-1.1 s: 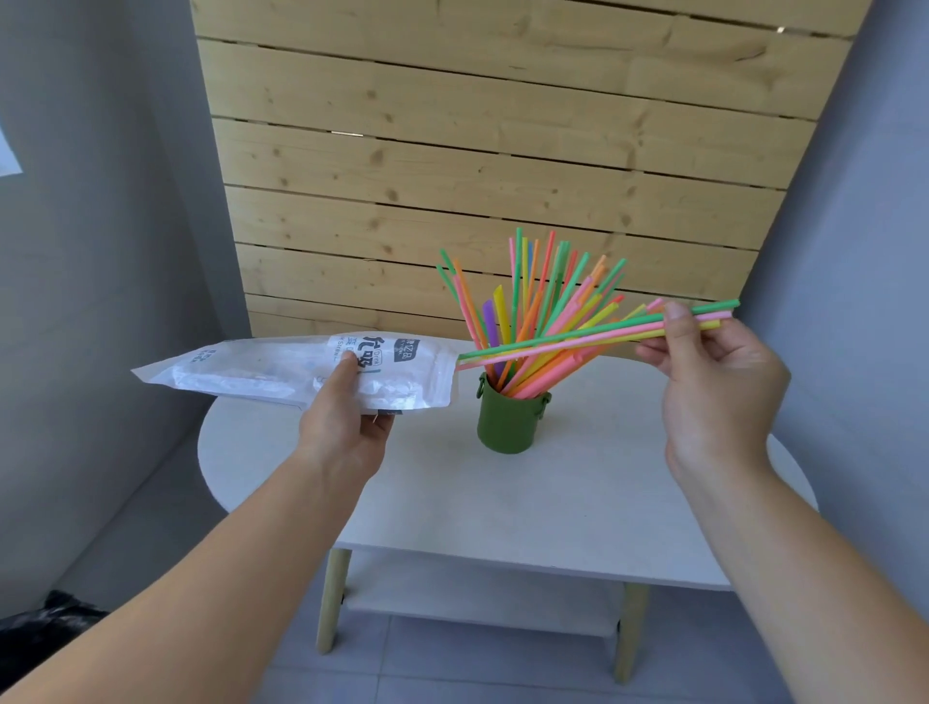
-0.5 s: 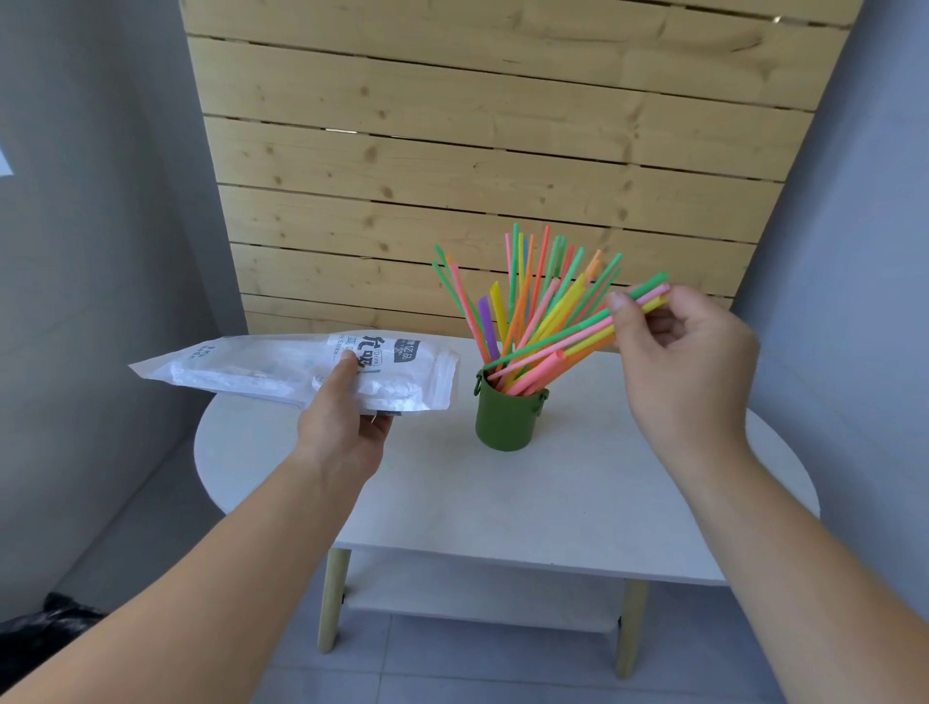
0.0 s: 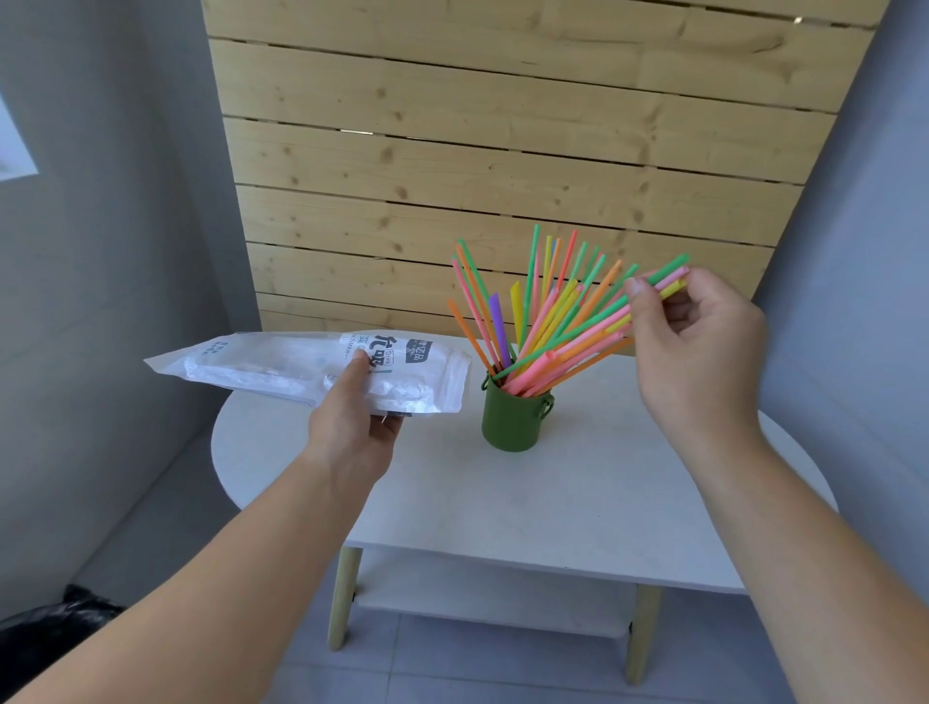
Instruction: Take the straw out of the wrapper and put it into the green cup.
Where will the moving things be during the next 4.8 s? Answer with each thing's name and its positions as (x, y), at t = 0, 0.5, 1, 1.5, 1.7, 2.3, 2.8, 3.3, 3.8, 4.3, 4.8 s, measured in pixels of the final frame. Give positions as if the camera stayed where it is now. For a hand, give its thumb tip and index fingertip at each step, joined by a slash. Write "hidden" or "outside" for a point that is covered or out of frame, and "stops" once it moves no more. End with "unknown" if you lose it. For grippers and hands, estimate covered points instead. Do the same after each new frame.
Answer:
white plastic straw wrapper: (316, 372) (324, 372) (324, 370) (323, 370) (323, 369) (294, 341) (311, 295) (312, 284) (300, 297) (273, 331) (273, 347)
bunch of green, pink and yellow straws: (592, 324) (575, 342) (571, 347) hidden hidden hidden hidden hidden hidden hidden hidden
bunch of red and blue straws: hidden hidden hidden hidden hidden (284, 354) (308, 330) (303, 315) (347, 351) (366, 360) (444, 354)
left hand: (377, 350)/(376, 355) (383, 352)/(381, 356) (384, 352)/(381, 356) (383, 351)/(380, 354) (382, 349)/(380, 351) (358, 340)/(361, 337) (381, 351)/(379, 324) (375, 342)/(381, 318) (371, 334)/(372, 316) (328, 324)/(339, 315) (319, 328)/(332, 321)
right hand: (635, 277)/(640, 311) (588, 305)/(612, 337) (584, 304)/(589, 290) (586, 315)/(579, 286) (577, 317)/(594, 276) (463, 374)/(435, 396) (434, 398)/(396, 392) (427, 413)/(379, 420) (429, 404)/(411, 411) (443, 367)/(453, 361) (517, 332)/(509, 337)

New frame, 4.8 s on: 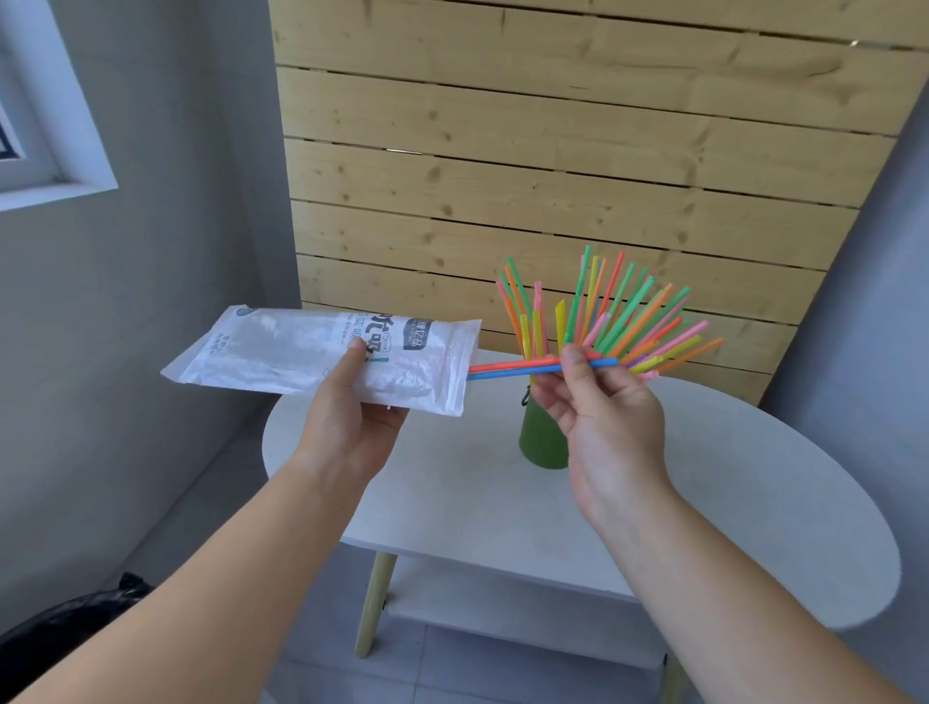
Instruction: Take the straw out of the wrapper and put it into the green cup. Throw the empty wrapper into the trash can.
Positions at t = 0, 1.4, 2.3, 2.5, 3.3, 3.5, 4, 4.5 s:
white plastic straw wrapper: (331, 357) (364, 376) (366, 376) (366, 376) (362, 376) (341, 382) (186, 581) (74, 680)
bunch of red and blue straws: (496, 370) (616, 372) (601, 379) (600, 378) (596, 372) (596, 372) (596, 372) hidden
left hand: (374, 340)/(386, 333) (419, 364)/(423, 363) (417, 368)/(424, 364) (418, 367)/(424, 363) (410, 367)/(417, 364) (392, 372)/(405, 366) (241, 561)/(283, 578) (120, 656)/(171, 683)
right hand: (568, 351)/(560, 356) (635, 337)/(635, 345) (610, 353)/(614, 361) (609, 350)/(608, 361) (599, 379)/(628, 394) (533, 415)/(523, 446) (332, 484)/(342, 483) (136, 562)/(182, 570)

